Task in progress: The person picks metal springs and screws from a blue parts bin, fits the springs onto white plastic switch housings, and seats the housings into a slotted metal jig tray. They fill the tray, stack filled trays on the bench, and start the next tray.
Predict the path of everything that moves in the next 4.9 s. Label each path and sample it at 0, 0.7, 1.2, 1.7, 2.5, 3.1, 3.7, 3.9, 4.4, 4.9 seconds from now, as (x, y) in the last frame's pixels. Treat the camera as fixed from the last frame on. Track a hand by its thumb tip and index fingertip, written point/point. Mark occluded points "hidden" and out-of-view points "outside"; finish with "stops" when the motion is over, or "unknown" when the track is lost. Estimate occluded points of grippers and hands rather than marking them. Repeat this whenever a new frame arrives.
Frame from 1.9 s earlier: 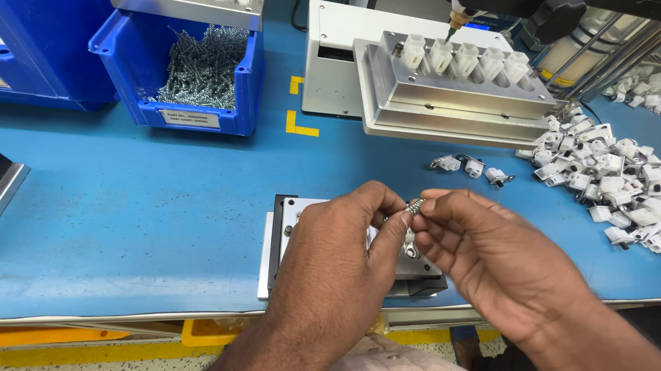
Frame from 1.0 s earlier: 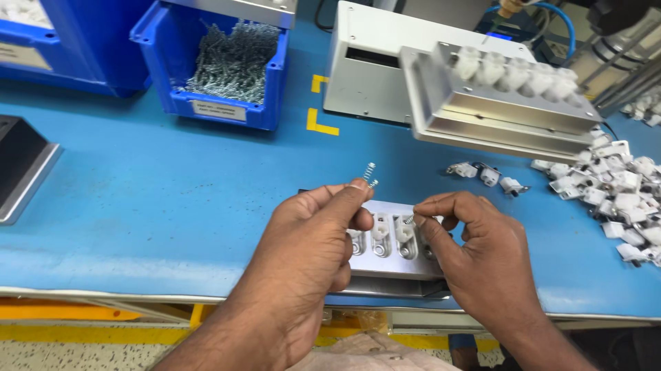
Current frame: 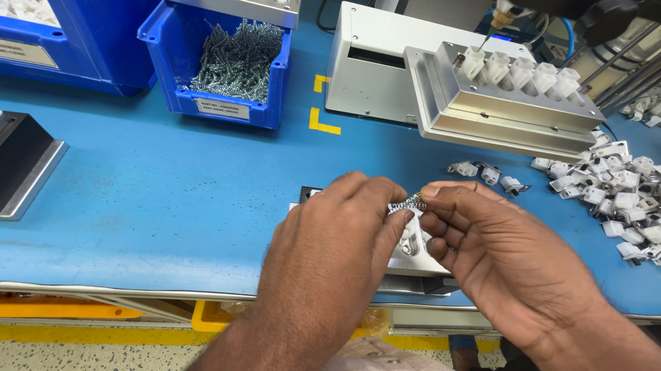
bunch of metal springs: (399, 207) (442, 165) (413, 211) (372, 172) (367, 198) (393, 211) (306, 204) (282, 209) (231, 218) (189, 226)
small metal spring: (414, 201) (456, 158) (423, 199) (417, 200) hidden hidden hidden hidden hidden hidden
small metal spring: hidden hidden hidden hidden (375, 189) (400, 208) (370, 207) hidden hidden hidden
small metal spring: hidden hidden hidden hidden hidden hidden (305, 181) (306, 184) (367, 220) (343, 211)
left hand: (406, 221)/(391, 213) (425, 180)/(428, 206) (409, 230)/(400, 230) (379, 193)/(379, 208) (365, 213)/(365, 213) (394, 207)/(400, 232) (301, 188)/(320, 206) (309, 199)/(318, 220) (358, 233)/(357, 220) (188, 204)/(200, 200)
right hand: (448, 191)/(437, 195) (486, 163)/(479, 144) (440, 209)/(444, 201) (439, 202)/(437, 193) (406, 210)/(403, 201) (419, 203)/(425, 191) (379, 218)/(381, 205) (370, 222)/(370, 205) (386, 215)/(383, 210) (356, 215)/(356, 208)

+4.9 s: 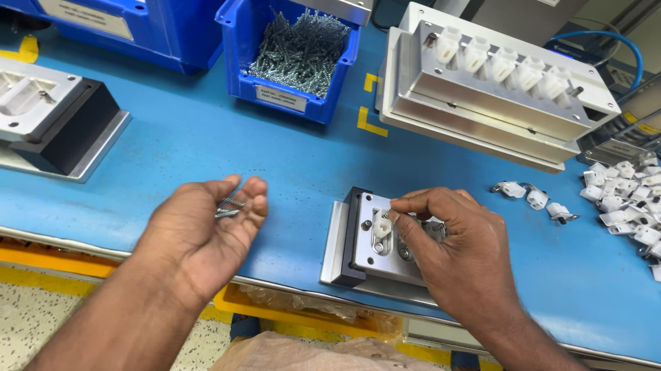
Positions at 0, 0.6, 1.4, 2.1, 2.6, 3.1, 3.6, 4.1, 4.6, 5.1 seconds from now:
bunch of metal springs: (228, 208) (330, 219) (295, 202) (320, 152) hidden hidden hidden hidden (407, 77) hidden
small metal spring: hidden (365, 176) (467, 199) (554, 89) (558, 84) hidden hidden hidden hidden hidden
small metal spring: hidden hidden hidden hidden hidden hidden hidden outside (536, 77) (540, 75)
small metal spring: hidden hidden hidden hidden hidden hidden hidden hidden (492, 9) (530, 67)
left hand: (231, 187)/(241, 184) (351, 164)/(352, 175) (298, 177)/(313, 180) (323, 71)/(349, 112) (522, 5)/(545, 43) (544, 48)/(559, 40) (562, 56)/(521, 124) (640, 22)/(614, 43) (493, 38)/(490, 71) (516, 81)/(500, 85)
right hand: (397, 221)/(397, 214) (397, 212)/(399, 175) (495, 202)/(497, 198) (570, 96)/(565, 90) (600, 81)/(589, 58) (578, 61)/(548, 62) (598, 85)/(608, 64) (627, 67)/(636, 62) (551, 72)/(577, 57) (558, 80)/(561, 55)

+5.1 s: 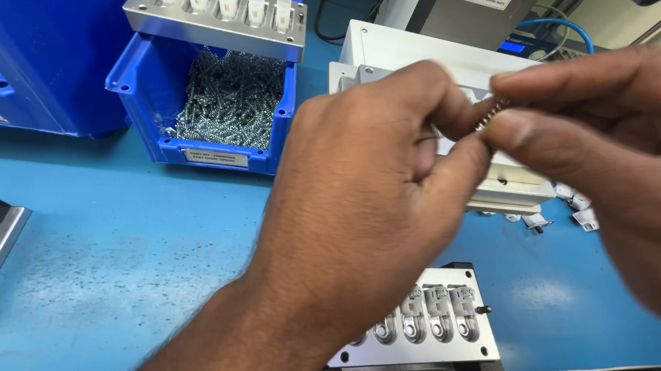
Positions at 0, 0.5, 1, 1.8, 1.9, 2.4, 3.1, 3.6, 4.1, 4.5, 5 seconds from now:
bunch of metal springs: hidden hidden hidden hidden hidden hidden hidden hidden (233, 87) (250, 91) (386, 38)
small metal spring: (492, 113) (477, 88) (474, 91) (474, 89) (470, 91) hidden hidden (466, 91) stops
small metal spring: hidden (223, 161) (302, 92) (351, 85) (352, 75) (493, 83) (436, 89) (436, 84) stops
left hand: (480, 141)/(461, 142) (214, 108)/(232, 107) (286, 96)/(285, 78) (345, 93)/(336, 70) (341, 88)/(339, 74) (464, 63)/(453, 98) (245, 88)/(243, 83) (270, 127)/(269, 104) (239, 69)/(236, 101) (246, 91)/(241, 86) (345, 48)/(345, 35)
right hand: (524, 118)/(521, 84) (498, 78)/(508, 66) (490, 95)/(486, 79) (488, 92)/(494, 85) (484, 102)/(484, 91) (531, 105)/(536, 69) (455, 88)/(457, 83) (481, 78)/(481, 58) (476, 68)/(475, 65) (478, 67)/(479, 66) (415, 1)/(389, 7)

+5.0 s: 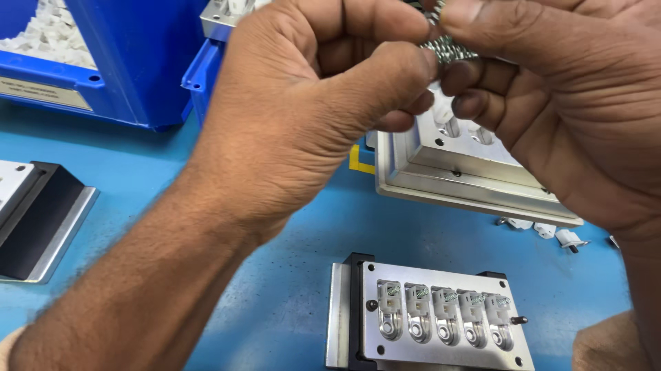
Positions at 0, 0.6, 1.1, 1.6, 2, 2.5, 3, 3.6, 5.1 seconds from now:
metal jig tray with white housings: (485, 144) (485, 144) (485, 144) (485, 144) (485, 144) (485, 144) (486, 105) (229, 200) hidden
slotted metal jig tray: (8, 185) (8, 185) (8, 185) (8, 185) (8, 185) (8, 185) (8, 185) outside (495, 128)
bunch of metal springs: (446, 49) (363, 128) (336, 151) (359, 124) (331, 168) (334, 231) (253, 305) hidden hidden
small metal spring: (437, 12) (520, 52) (453, 90) (450, 91) (456, 85) (456, 85) hidden hidden hidden
left hand: (413, 56)/(408, 46) (362, 104)/(374, 101) (336, 131)/(339, 130) (338, 118)/(357, 120) (321, 165)/(335, 174) (329, 216)/(338, 220) (236, 223)/(242, 267) outside (421, 173)/(379, 78)
right hand: (476, 17)/(449, 22) (544, 33)/(555, 19) (471, 86)/(479, 78) (483, 106)/(463, 86) (576, 122)/(568, 92) (501, 203)/(542, 141) (464, 147)/(464, 54) (285, 260)/(260, 132) (506, 191)/(489, 91)

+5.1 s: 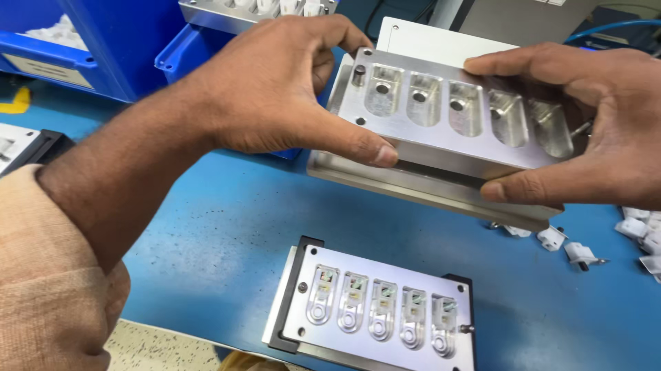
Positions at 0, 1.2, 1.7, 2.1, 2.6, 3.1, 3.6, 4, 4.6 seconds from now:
slotted metal jig tray: (465, 115) (448, 119) stops
white plastic switch housing: (581, 255) (583, 257) (589, 278) outside (546, 117) (557, 113) (550, 115) (544, 117) (531, 121)
white plastic switch housing: (516, 231) hidden (488, 217) (657, 274) (458, 173) (471, 171) (495, 144) (505, 104) (492, 103)
left hand: (380, 161)/(356, 62) (577, 316)/(547, 342) (467, 231)/(462, 207) outside/(571, 334) (479, 202)/(450, 254) (508, 195)/(493, 243) (506, 178)/(465, 198) (531, 207)/(489, 230) (507, 128)/(495, 77)
right hand: (496, 190)/(486, 77) (583, 276)/(593, 238) (631, 274)/(604, 273) outside (565, 158)/(579, 115) (564, 135)/(581, 89) (539, 169)/(554, 103) (514, 103)/(532, 69) (608, 170)/(620, 157)

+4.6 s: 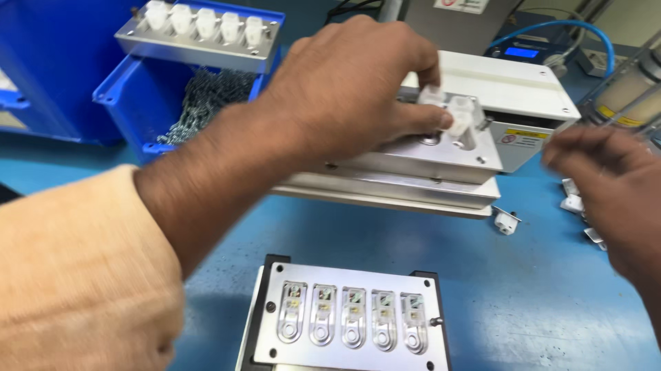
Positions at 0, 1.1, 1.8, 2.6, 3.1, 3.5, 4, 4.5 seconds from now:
white plastic switch housing: (505, 222) (395, 101) (390, 108) stops
white plastic switch housing: hidden hidden (600, 226) (555, 237) (383, 55) (256, 52) (343, 109) (340, 94)
white plastic switch housing: hidden hidden hidden (566, 219) (474, 142) (404, 51) hidden hidden
left hand: (447, 127)/(431, 81) (402, 179)/(402, 220) outside/(640, 355) (569, 264)/(492, 314) (419, 77)/(479, 131) (291, 73)/(353, 122) (366, 144)/(397, 187) (313, 128)/(342, 170)
right hand: (545, 155)/(554, 142) (401, 116)/(407, 75) (609, 229)/(609, 209) (563, 235)/(557, 212) (491, 198)/(526, 137) (392, 82)/(410, 26) (398, 109)/(386, 62) (369, 104)/(374, 63)

